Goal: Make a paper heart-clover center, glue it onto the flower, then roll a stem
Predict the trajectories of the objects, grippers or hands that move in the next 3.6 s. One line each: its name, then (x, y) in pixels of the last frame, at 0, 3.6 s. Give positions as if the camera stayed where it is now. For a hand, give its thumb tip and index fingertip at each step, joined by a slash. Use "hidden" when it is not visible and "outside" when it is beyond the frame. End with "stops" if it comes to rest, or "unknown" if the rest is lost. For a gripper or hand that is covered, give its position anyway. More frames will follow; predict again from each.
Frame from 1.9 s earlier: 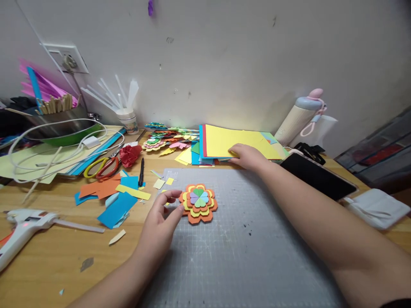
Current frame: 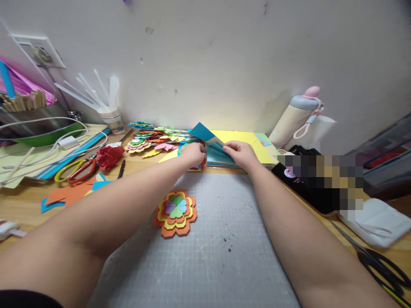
layered paper flower: (175, 212) (217, 149)
light blue paper sheet: (218, 156) (107, 193)
stack of colored paper: (236, 145) (220, 155)
left hand: (206, 156)/(204, 152) (17, 266)/(13, 261)
right hand: (224, 148)/(222, 150) (210, 158)/(227, 128)

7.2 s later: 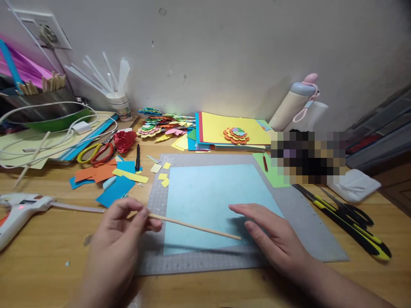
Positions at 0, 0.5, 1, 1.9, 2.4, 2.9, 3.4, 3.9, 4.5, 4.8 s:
light blue paper sheet: (217, 202) (217, 202) (217, 202) (217, 202) (217, 202) (217, 202) (217, 202) (226, 210) (217, 192) (217, 194)
thin wooden stick: (185, 224) (217, 227) (219, 236) (219, 236) (214, 230) (214, 226) (251, 187) (250, 179) (214, 228) (213, 240)
black smartphone: (306, 163) (306, 163) (296, 158) (309, 165) stops
left hand: (144, 208)/(135, 208) (193, 234)/(197, 211) (196, 242)/(207, 221) (188, 256)/(196, 211) (192, 241)/(192, 199) (170, 204)/(166, 181) (149, 200)/(154, 187) (187, 223)/(188, 196) (207, 248)/(187, 206) (200, 244)/(178, 202)
right hand: (247, 227)/(232, 212) (238, 240)/(224, 232) (292, 165)/(309, 151) (256, 210)/(251, 201) (237, 234)/(235, 240) (237, 232)/(237, 239) (265, 199)/(265, 202) (261, 190)/(257, 192) (247, 236)/(226, 230) (247, 248)/(229, 246)

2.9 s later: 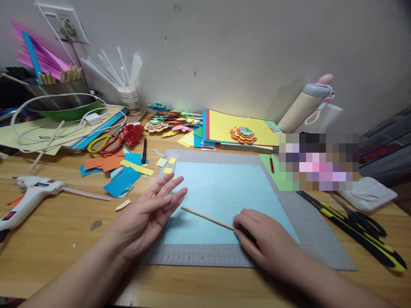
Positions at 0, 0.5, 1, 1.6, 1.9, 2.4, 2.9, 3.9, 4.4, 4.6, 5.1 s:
light blue paper sheet: (225, 199) (225, 199) (230, 206) (222, 188) (222, 189) (224, 189) stops
thin wooden stick: (217, 222) (257, 185) (256, 177) (217, 222) (215, 234) (219, 241) (221, 252) (228, 261) (230, 260) (231, 260) (236, 261)
left hand: (174, 195)/(172, 174) (154, 189)/(160, 178) (191, 215)/(193, 190) (210, 240)/(190, 200) (202, 236)/(182, 196) (198, 233)/(195, 204) (214, 251)/(216, 257) (222, 257)/(217, 264) (221, 255)/(217, 265) (220, 253)/(217, 266) (218, 254)/(215, 263)
right hand: (240, 229)/(239, 237) (271, 199)/(270, 202) (267, 190)/(262, 192) (250, 234)/(229, 226) (250, 246)/(231, 242) (236, 248)/(229, 250) (235, 255)/(221, 255) (243, 261)/(231, 264) (244, 261)/(232, 266) (242, 270)/(227, 260) (244, 271)/(228, 257)

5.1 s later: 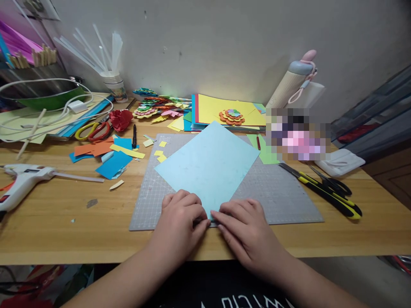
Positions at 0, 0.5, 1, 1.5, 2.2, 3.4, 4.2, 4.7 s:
thin wooden stick: (219, 220) (223, 219) (223, 219) (221, 221) (207, 222) hidden (201, 223) (204, 223)
left hand: (205, 218)/(203, 225) (206, 220)/(203, 225) (200, 220)/(200, 226) (200, 220)/(200, 229) (199, 220)/(199, 229) (203, 220)/(204, 228) (191, 206)/(201, 209) (196, 214)/(203, 216)
right hand: (226, 226)/(213, 217) (230, 237)/(216, 220) (223, 244)/(212, 220) (228, 248)/(213, 224) (222, 224)/(211, 228) (216, 221)/(211, 223) (215, 219)/(211, 225) (216, 223)/(209, 222)

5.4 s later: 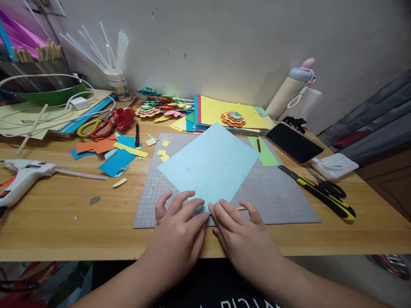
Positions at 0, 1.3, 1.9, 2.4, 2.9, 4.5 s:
light blue paper sheet: (211, 165) (212, 160) (214, 160) (212, 158) (215, 153) (211, 146)
thin wooden stick: (239, 209) (237, 200) (200, 195) hidden hidden hidden
left hand: (204, 221)/(212, 218) (207, 217)/(208, 193) (166, 196)/(164, 176) (157, 190)/(156, 170) (160, 189)/(157, 170) (197, 162)/(196, 169)
right hand: (216, 224)/(207, 210) (210, 223)/(203, 196) (193, 207)/(201, 179) (188, 183)/(199, 161) (189, 161)/(196, 142) (212, 151)/(208, 152)

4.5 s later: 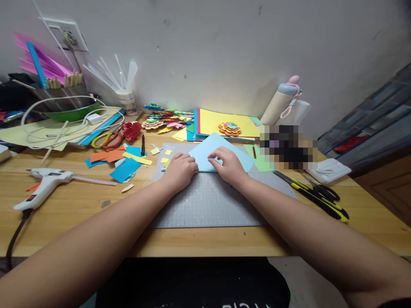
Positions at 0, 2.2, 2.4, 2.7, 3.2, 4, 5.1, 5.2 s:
light blue paper sheet: (209, 154) (206, 183) (204, 182) (204, 181) (206, 182) (210, 177) (206, 181) (205, 181)
white hot glue gun: (45, 184) (168, 173) (162, 157) (145, 144) (165, 174) (193, 182) (160, 194) (157, 195)
left hand: (197, 169)/(196, 175) (158, 189)/(167, 177) (164, 168)/(167, 160) (148, 151)/(149, 150) (176, 167)/(180, 182) (201, 180)/(197, 192) unknown
right hand: (210, 158)/(207, 159) (211, 201)/(210, 212) (212, 201)/(212, 212) (213, 201)/(215, 212) (212, 200)/(214, 213) (212, 199)/(213, 212) (213, 200)/(210, 211) (213, 200)/(209, 211)

